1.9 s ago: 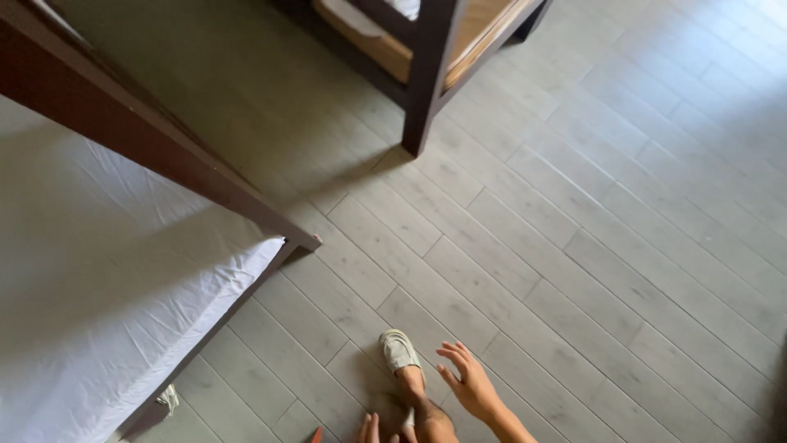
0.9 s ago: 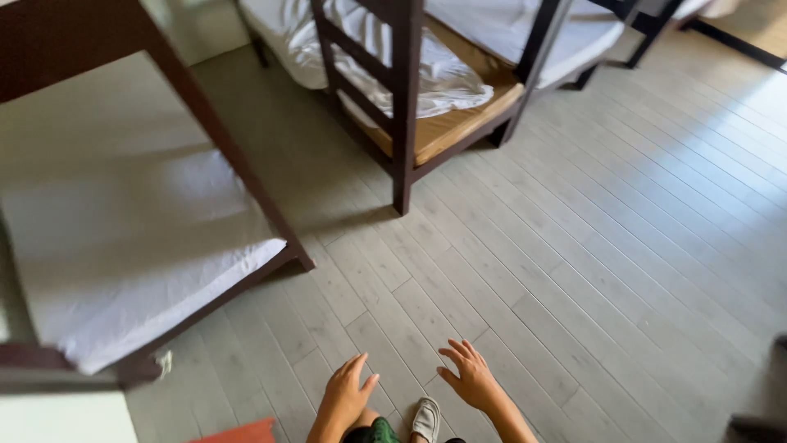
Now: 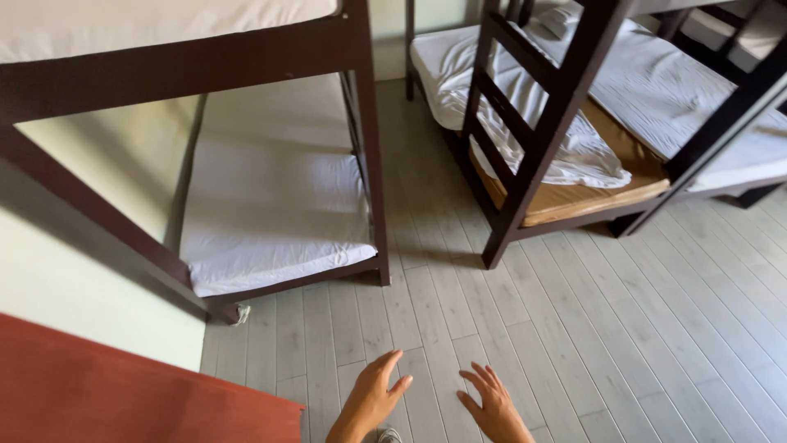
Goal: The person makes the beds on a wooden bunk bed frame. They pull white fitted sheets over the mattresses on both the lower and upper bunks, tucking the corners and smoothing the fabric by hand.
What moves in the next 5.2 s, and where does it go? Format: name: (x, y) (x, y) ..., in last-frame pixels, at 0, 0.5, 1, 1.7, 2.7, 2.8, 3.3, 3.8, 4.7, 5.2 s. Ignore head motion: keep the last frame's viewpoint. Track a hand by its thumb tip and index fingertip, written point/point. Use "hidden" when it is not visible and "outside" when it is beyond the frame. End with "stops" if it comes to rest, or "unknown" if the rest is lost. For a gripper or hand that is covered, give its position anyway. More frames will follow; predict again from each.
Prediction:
white fitted sheet on mattress: (154, 22) (154, 22) (154, 22) (154, 22) (154, 22) (154, 22) (261, 86) (251, 89) (263, 82) (253, 62)
left hand: (409, 380)/(397, 354) (382, 328)/(368, 302) (366, 257)/(351, 227) (373, 67)/(366, 43) (399, 57)/(392, 40) (398, 53)/(392, 37) (380, 39)/(375, 26) (384, 51)/(381, 46) (380, 50)/(371, 42) (373, 46)/(357, 57)
right hand: (459, 397)/(462, 377) (434, 341)/(438, 320) (404, 265)/(407, 242) (451, 129)/(445, 118) (384, 59)/(379, 44) (380, 53)/(376, 36) (368, 32)/(367, 17) (367, 37)/(368, 39) (366, 41)/(361, 33) (356, 52)/(343, 49)

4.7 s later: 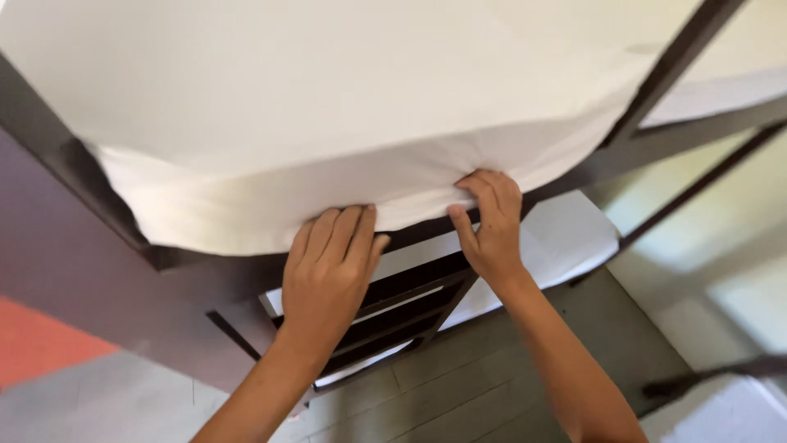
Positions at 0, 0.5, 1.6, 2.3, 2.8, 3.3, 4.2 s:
white fitted sheet on mattress: (357, 98) (373, 69) (398, 49) (408, 56) (478, 36) (537, 31) (552, 77)
left hand: (371, 234)/(369, 205) (409, 218)/(351, 194) (200, 115)/(237, 119) (186, 152)/(196, 134) (242, 201)/(223, 179) (454, 239)/(431, 207) (621, 142)/(591, 141)
right hand: (449, 202)/(461, 182) (416, 193)/(439, 172) (420, 188)/(443, 167) (508, 207)/(515, 179) (422, 170)/(469, 101) (483, 200)/(494, 153) (690, 122)/(641, 125)

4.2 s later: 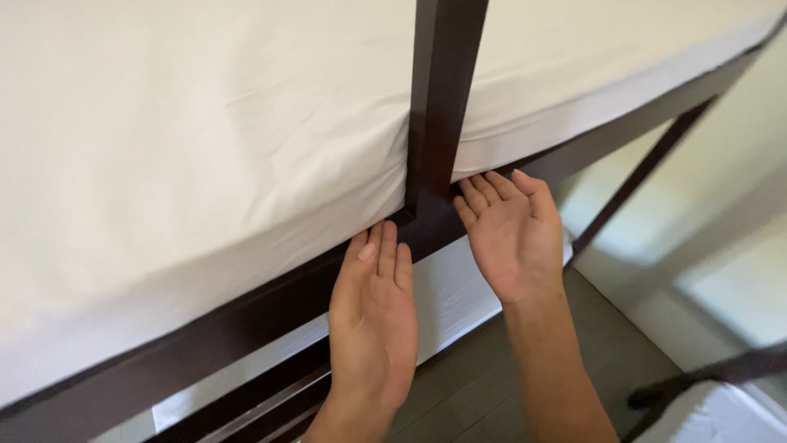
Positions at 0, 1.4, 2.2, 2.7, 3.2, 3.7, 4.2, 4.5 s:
white fitted sheet on mattress: (295, 123) (377, 78) (361, 77) (236, 106) (211, 116) (336, 100) (336, 100) (491, 48)
left hand: (365, 251)/(370, 222) (381, 144)/(364, 125) (341, 238)/(359, 211) (331, 298)/(296, 270) (239, 302)/(220, 299) (354, 369)/(328, 337) (544, 192)/(483, 182) (538, 157)/(477, 165)
right hand: (522, 176)/(481, 168) (545, 145)/(494, 136) (529, 157)/(490, 149) (390, 313)/(361, 270) (335, 302)/(321, 258) (571, 238)/(572, 208) (687, 120)/(639, 112) (687, 105)/(625, 106)

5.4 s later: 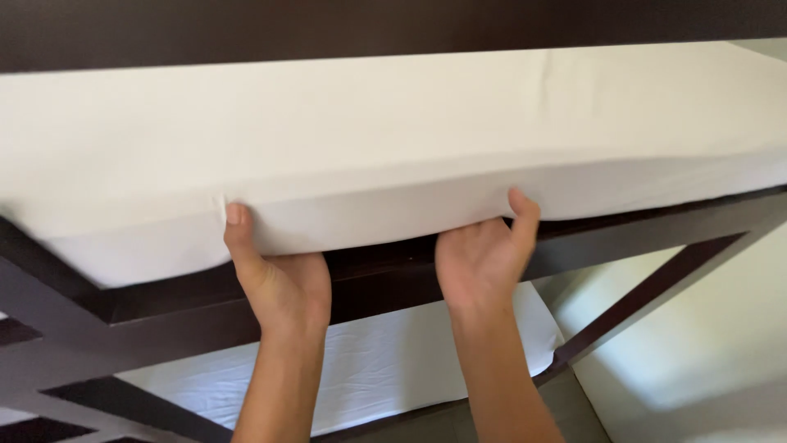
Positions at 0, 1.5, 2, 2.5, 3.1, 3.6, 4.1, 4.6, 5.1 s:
white fitted sheet on mattress: (381, 141) (420, 138) (482, 114) (486, 110) (457, 106) (386, 121) (169, 208) stops
right hand: (517, 196)/(482, 172) (596, 265)/(551, 228) (708, 212)/(646, 192) (682, 151)/(632, 136) (610, 226)/(521, 206) (637, 225)/(506, 201) (411, 442)/(363, 412) outside outside

